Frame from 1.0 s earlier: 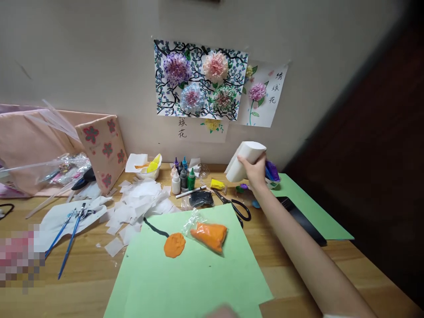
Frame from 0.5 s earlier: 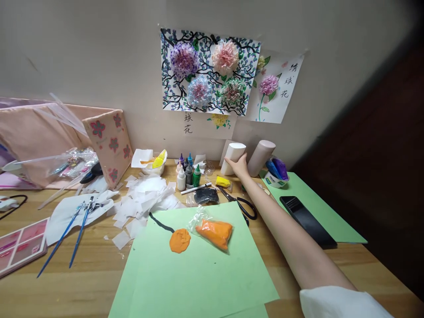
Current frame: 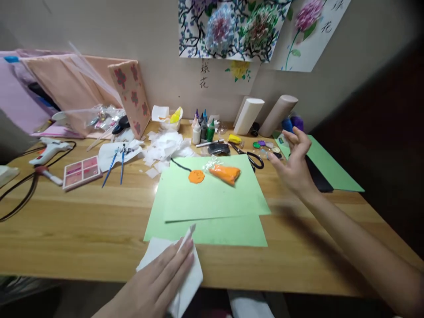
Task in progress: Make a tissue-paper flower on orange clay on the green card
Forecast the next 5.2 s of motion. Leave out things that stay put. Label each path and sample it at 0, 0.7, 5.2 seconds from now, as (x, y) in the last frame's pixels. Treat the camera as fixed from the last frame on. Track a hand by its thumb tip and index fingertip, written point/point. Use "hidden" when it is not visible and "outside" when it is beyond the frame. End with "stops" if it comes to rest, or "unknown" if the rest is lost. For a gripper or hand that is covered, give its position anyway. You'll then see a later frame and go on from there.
white tissue sheet: hidden (182, 282) (197, 121)
right hand: (266, 156)/(290, 129) (250, 194)/(265, 168) (208, 125)/(203, 123)

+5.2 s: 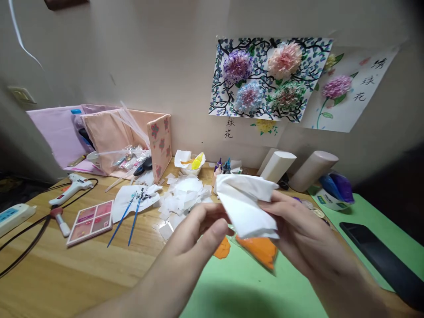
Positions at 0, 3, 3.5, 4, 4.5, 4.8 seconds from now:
white tissue sheet: (246, 205) (188, 160) stops
bag of orange clay: (260, 250) (260, 250) (255, 242) (256, 239) stops
left hand: (226, 214)/(234, 209) (168, 186)/(181, 195) (224, 235)/(219, 232) (230, 219)/(233, 223) (233, 213)/(236, 218) (235, 216)/(237, 215)
right hand: (259, 208)/(251, 204) (208, 164)/(201, 164) (256, 230)/(253, 220) (245, 242)/(251, 227) stops

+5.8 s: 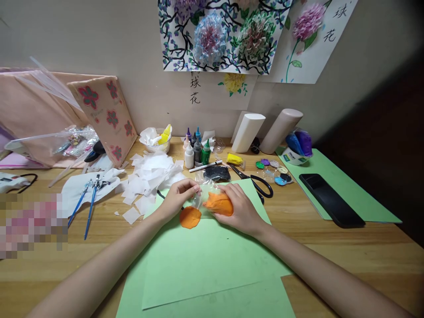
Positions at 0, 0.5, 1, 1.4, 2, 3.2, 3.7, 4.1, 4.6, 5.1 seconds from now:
bag of orange clay: (217, 202) (218, 204) (217, 205) (218, 210) (219, 210) (225, 191) stops
small piece of orange clay: hidden hidden hidden hidden hidden (162, 166) (191, 215) (190, 216) hidden hidden
left hand: (201, 187)/(199, 194) (202, 190)/(198, 189) (206, 198)/(208, 194) (211, 208)/(213, 201) (214, 214)/(216, 206) (170, 170)/(175, 170) (191, 214)/(192, 213) (192, 216)/(191, 214) (194, 218)/(193, 215) (182, 221)/(189, 207)
right hand: (214, 213)/(215, 190) (216, 211)/(216, 192) (216, 213)/(213, 193) (217, 219)/(210, 190) (219, 215)/(212, 197) (223, 197)/(225, 188) (221, 209)/(227, 199) (221, 212)/(223, 204) (224, 216)/(223, 209) (210, 226)/(199, 208)

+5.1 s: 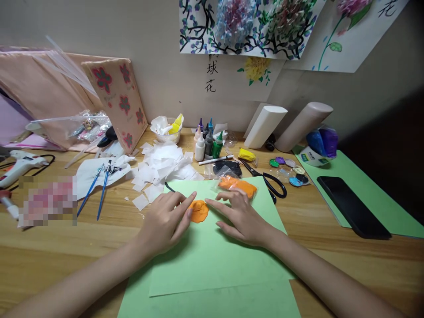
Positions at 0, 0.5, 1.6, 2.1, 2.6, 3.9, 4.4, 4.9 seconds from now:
left hand: (190, 212)/(197, 199) (203, 224)/(196, 209) (184, 198)/(184, 207) (185, 199)/(184, 209) stops
right hand: (218, 220)/(207, 200) (208, 233)/(198, 203) (201, 229)/(193, 205) (204, 218)/(196, 210) (201, 221)/(193, 205) (209, 212)/(206, 211) (198, 231)/(189, 210) (202, 224)/(195, 219)

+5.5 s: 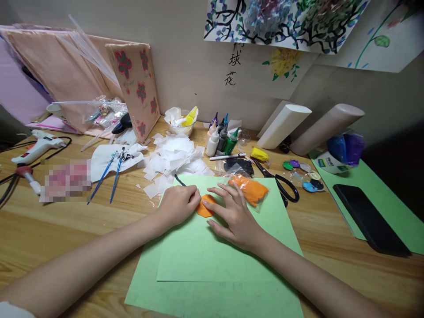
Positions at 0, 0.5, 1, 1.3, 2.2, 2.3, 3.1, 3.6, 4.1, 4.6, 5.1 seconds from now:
left hand: (196, 192)/(192, 204) (196, 193)/(191, 204) (196, 193)/(191, 204) (196, 194)/(190, 204) (196, 194)/(190, 205) (197, 194)/(190, 204) (197, 188)/(191, 198) (205, 199)/(193, 199) (205, 205)/(193, 201) (205, 197)/(194, 191) (209, 200)/(195, 187)
right hand: (209, 219)/(204, 206) (216, 219)/(214, 219) (219, 214)/(214, 215) (223, 216)/(213, 210) (221, 225)/(213, 219) (222, 224)/(211, 213) (211, 226)/(202, 214) (216, 222)/(208, 220) (219, 222)/(208, 216) (210, 216)/(204, 198) (234, 205)/(224, 193)

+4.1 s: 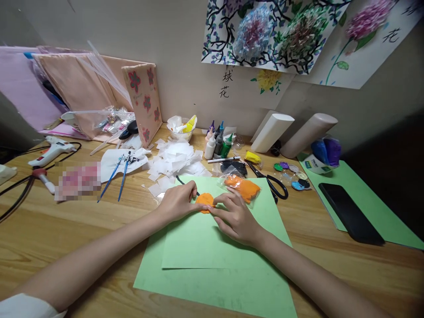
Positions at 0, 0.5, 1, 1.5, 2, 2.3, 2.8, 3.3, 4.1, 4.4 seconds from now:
bag of orange clay: (242, 187) (242, 187) (242, 187) (242, 187) (240, 187) (242, 189) (247, 186) (247, 188) (249, 191) (251, 192)
left hand: (205, 202)/(193, 198) (204, 195)/(194, 190) (208, 198)/(195, 187) (212, 198)/(200, 190) (212, 197)/(211, 188) (226, 171)/(230, 172) (233, 174)/(232, 171) (240, 180)/(236, 175) (243, 185)/(235, 186) (243, 182)/(238, 183)
right hand: (217, 215)/(207, 211) (209, 211)/(204, 195) (230, 200)/(221, 190) (230, 200)/(221, 190) (241, 193)/(249, 179) (244, 196)/(249, 180) (247, 192)/(252, 178) (246, 195)/(249, 182) (248, 197)/(249, 188) (248, 197)/(249, 189)

